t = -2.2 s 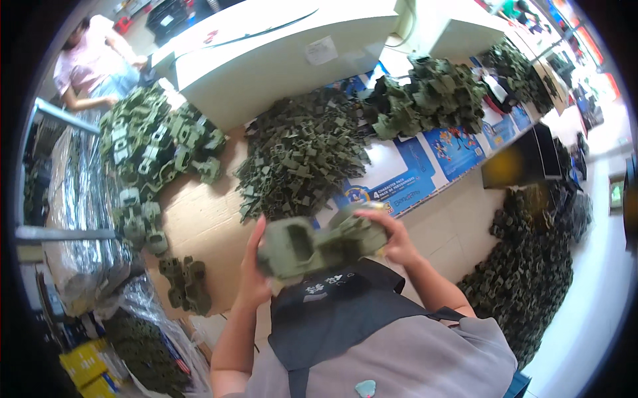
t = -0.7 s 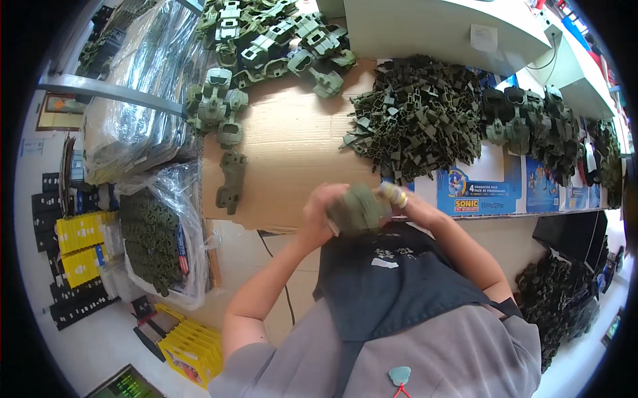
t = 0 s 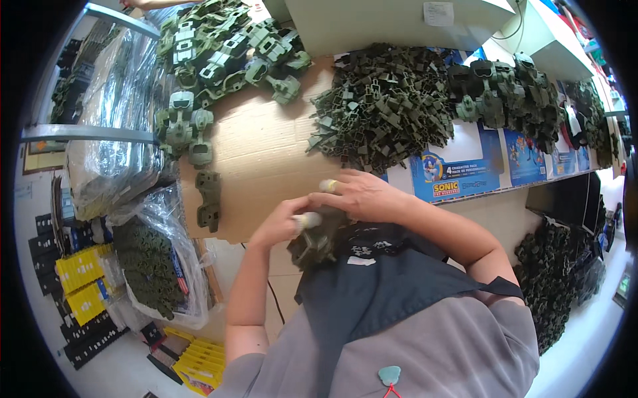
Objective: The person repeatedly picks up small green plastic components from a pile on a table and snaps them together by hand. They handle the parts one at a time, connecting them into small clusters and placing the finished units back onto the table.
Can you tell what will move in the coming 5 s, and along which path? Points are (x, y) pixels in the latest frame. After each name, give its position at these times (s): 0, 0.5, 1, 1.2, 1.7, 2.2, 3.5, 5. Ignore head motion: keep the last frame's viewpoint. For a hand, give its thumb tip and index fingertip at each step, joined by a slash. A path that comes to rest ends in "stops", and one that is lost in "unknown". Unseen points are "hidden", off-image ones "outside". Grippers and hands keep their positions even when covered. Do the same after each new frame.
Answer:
green plastic toy vehicle body: (319, 237) (300, 192) (261, 225) (267, 223) (298, 226) (326, 228) (312, 219) (332, 230)
green plastic toy half shell: hidden hidden (316, 169) (306, 184) stops
left hand: (306, 218)/(317, 191) (320, 220)/(280, 193) (253, 229)/(260, 209) (247, 220)/(272, 205) (284, 206)/(304, 204) (336, 209)/(341, 195) (308, 189)/(324, 190) (323, 208)/(338, 203)
right hand: (349, 212)/(316, 192) (328, 215)/(319, 170) (328, 203)/(329, 163) (346, 192)/(337, 173) (352, 165)/(346, 159) (378, 216)/(359, 202) (373, 147)/(362, 137) (365, 252)/(351, 252)

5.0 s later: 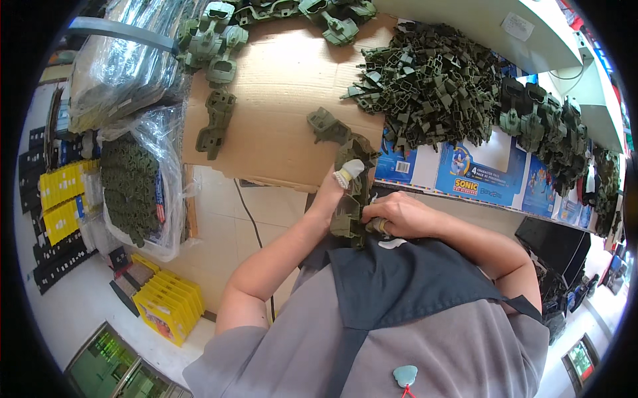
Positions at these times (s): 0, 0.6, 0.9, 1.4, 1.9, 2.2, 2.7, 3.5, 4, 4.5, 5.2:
green plastic toy vehicle body: (353, 189) (303, 152) (337, 141) (334, 139) (332, 142) (334, 144) (389, 195) (378, 202) (377, 202) (379, 202) (386, 188)
green plastic toy half shell: (331, 128) (354, 115) hidden hidden hidden hidden hidden hidden hidden hidden hidden
left hand: (347, 163)/(362, 163) (296, 139)/(296, 125) (339, 142)/(323, 118) (318, 146)/(317, 128) (332, 147)/(314, 127) (339, 154)/(323, 132) (369, 204)/(397, 166) (358, 205)/(389, 176) (358, 206)/(387, 176) (362, 204)/(387, 176) (359, 200)/(360, 157)
right hand: (382, 223)/(367, 219) (362, 162)/(368, 121) (363, 184)/(370, 139) (363, 191)/(367, 146) (365, 193)/(363, 145) (379, 176)/(368, 147) (409, 205)/(399, 168) (406, 210)/(392, 184) (406, 210)/(392, 180) (403, 205)/(392, 183) (424, 198)/(425, 163)

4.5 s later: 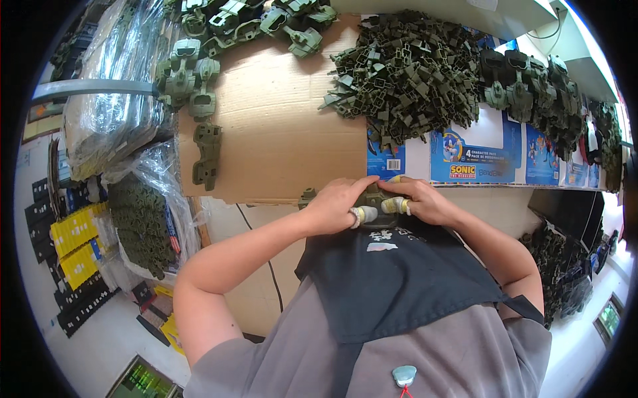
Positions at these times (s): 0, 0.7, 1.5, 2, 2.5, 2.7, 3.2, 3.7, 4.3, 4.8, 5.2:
green plastic toy vehicle body: (371, 206) (373, 191) (392, 182) (405, 202) (397, 197) (399, 198) (535, 108) (564, 128) hidden hidden hidden
green plastic toy vehicle body: (206, 155) (206, 155) (206, 155) (206, 155) (206, 155) (206, 155) (206, 155) (206, 155) (256, 121) (382, 124) (337, 137)
left hand: (354, 211)/(374, 178) (348, 209)/(343, 165) (372, 193)/(366, 143) (397, 184)/(404, 158) (364, 212)/(374, 145) (361, 223)/(363, 149) (369, 146)/(358, 88) (196, 191)/(188, 184) (256, 147)/(245, 122) (367, 179)/(346, 133) (336, 183)/(306, 139)
right hand: (395, 205)/(381, 184) (413, 194)/(408, 158) (400, 181)/(387, 129) (425, 202)/(428, 148) (429, 216)/(429, 174) (430, 217)/(430, 179) (540, 153)/(554, 136) (568, 109)/(574, 102) (467, 139)/(463, 113) (359, 154)/(384, 116) (343, 188)/(356, 131)

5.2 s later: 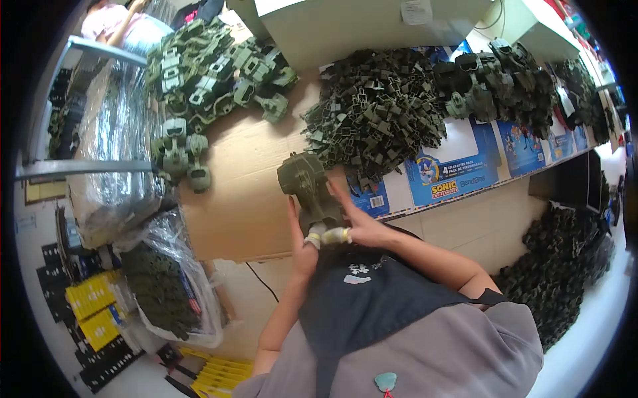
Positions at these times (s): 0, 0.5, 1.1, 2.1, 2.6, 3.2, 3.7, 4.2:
green plastic toy vehicle body: (312, 194) (248, 236) (313, 225) (347, 245) (354, 244) (328, 227) (341, 234) (339, 241)
left hand: (323, 231)/(291, 198) (243, 249)/(257, 231) (303, 207)/(320, 195) (361, 238)/(360, 217) (367, 246)/(363, 220) (310, 209)/(331, 209) (338, 204)/(352, 205) (335, 218)/(344, 214)
right hand: (328, 235)/(331, 182) (333, 212)/(329, 178) (404, 157)/(400, 143) (392, 224)/(375, 218) (390, 230)/(373, 220) (445, 132)/(449, 126) (376, 255)/(365, 251) (372, 259)/(361, 259)

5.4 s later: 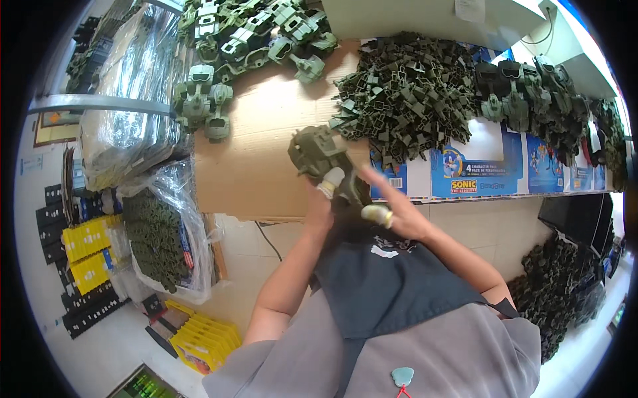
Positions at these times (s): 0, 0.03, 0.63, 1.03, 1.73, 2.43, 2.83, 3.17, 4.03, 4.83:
green plastic toy vehicle body: (329, 169) (328, 171) (385, 210) (382, 217) (381, 222) (364, 211) (379, 215) (382, 186) (410, 200) (572, 124)
left hand: (336, 171)/(327, 155) (337, 171)/(328, 155) (361, 216)/(382, 178) (362, 221)/(382, 190) (362, 230)/(384, 194) (357, 233)/(351, 189) (365, 232)/(363, 195) (369, 213)/(346, 158) (368, 236)/(357, 151) (377, 136)/(348, 80)
right hand: (366, 207)/(369, 162) (369, 202)/(371, 161) (409, 213)/(387, 184) (408, 219)/(391, 196) (404, 224)/(390, 200) (381, 220)/(369, 172) (392, 214)/(352, 186) (396, 189)/(381, 140) (444, 223)/(455, 166) (580, 164)/(588, 154)

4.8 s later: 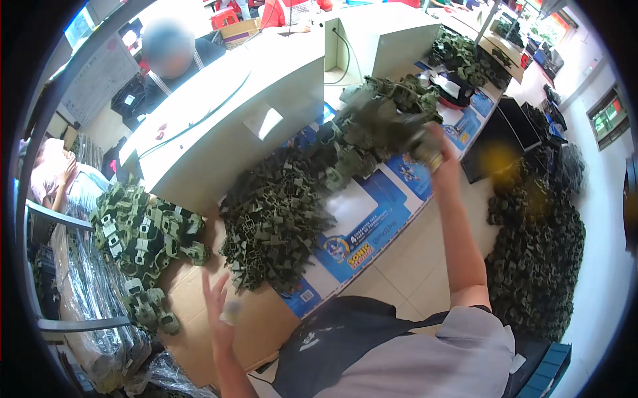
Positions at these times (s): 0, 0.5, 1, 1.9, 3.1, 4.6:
green plastic toy vehicle body: (391, 129) (427, 110) (416, 109) hidden hidden hidden
green plastic toy vehicle body: (162, 311) (162, 311) (167, 313) (229, 343) (242, 347) (272, 346)
left hand: (238, 302)/(206, 272) (198, 352)/(189, 344) (181, 332)/(168, 328) (223, 370)/(189, 356) (226, 344)/(246, 329) (284, 346)/(275, 322)
right hand: (424, 151)/(425, 132) (429, 92)/(432, 88) (427, 85)/(425, 78) (249, 342)/(219, 324) (338, 229)/(333, 220) (300, 319)/(284, 317)

